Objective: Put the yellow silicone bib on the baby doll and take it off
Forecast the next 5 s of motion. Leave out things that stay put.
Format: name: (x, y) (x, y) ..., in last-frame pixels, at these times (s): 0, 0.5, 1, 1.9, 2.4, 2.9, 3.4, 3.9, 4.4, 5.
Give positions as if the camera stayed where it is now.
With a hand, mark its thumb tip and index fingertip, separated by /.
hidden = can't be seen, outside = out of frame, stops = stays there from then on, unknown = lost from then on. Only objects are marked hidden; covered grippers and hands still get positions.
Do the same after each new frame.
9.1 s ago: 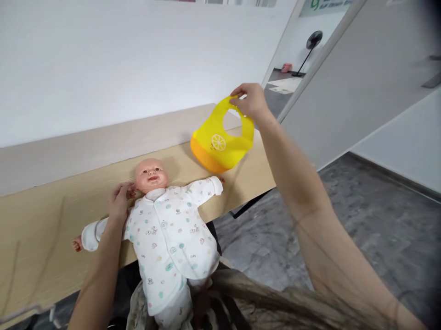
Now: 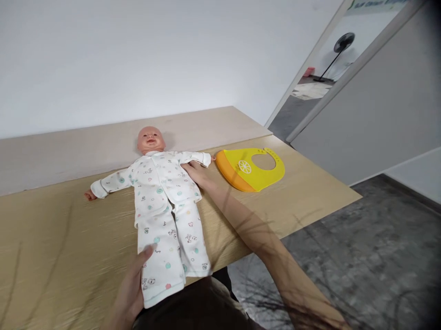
baby doll in white pajamas: (163, 194) (164, 193) (164, 191) (164, 192) (166, 196) (158, 200) (156, 194) stops
right hand: (183, 164)/(184, 168) (182, 165)/(183, 168) (182, 165)/(183, 169) (182, 165)/(185, 170) (183, 167)/(184, 170) (173, 169)/(176, 173) (184, 179)/(183, 175) (183, 186)/(180, 184) stops

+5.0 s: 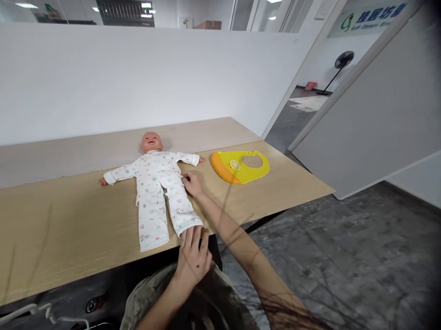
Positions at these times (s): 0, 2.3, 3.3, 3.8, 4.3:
left hand: (204, 246)/(207, 232) (205, 251)/(206, 232) (127, 185)/(129, 183) (128, 180)/(128, 177) (133, 173)/(132, 171)
right hand: (182, 178)/(179, 176) (197, 169)/(195, 168) (197, 170)/(195, 169) (197, 167)/(195, 167) (214, 163)/(213, 162)

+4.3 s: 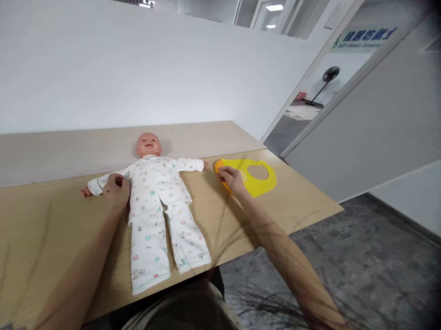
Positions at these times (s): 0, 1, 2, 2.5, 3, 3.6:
yellow silicone bib: (243, 177) (240, 177) (160, 153) (152, 152) (152, 158) (158, 169)
left hand: (125, 181)/(123, 179) (127, 182)/(125, 177) (107, 145)/(118, 150) unknown
right hand: (219, 172)/(218, 171) (258, 178)/(264, 176) (175, 125)/(180, 97) (183, 125)/(173, 106) (184, 120)/(173, 111) (173, 135)/(171, 129)

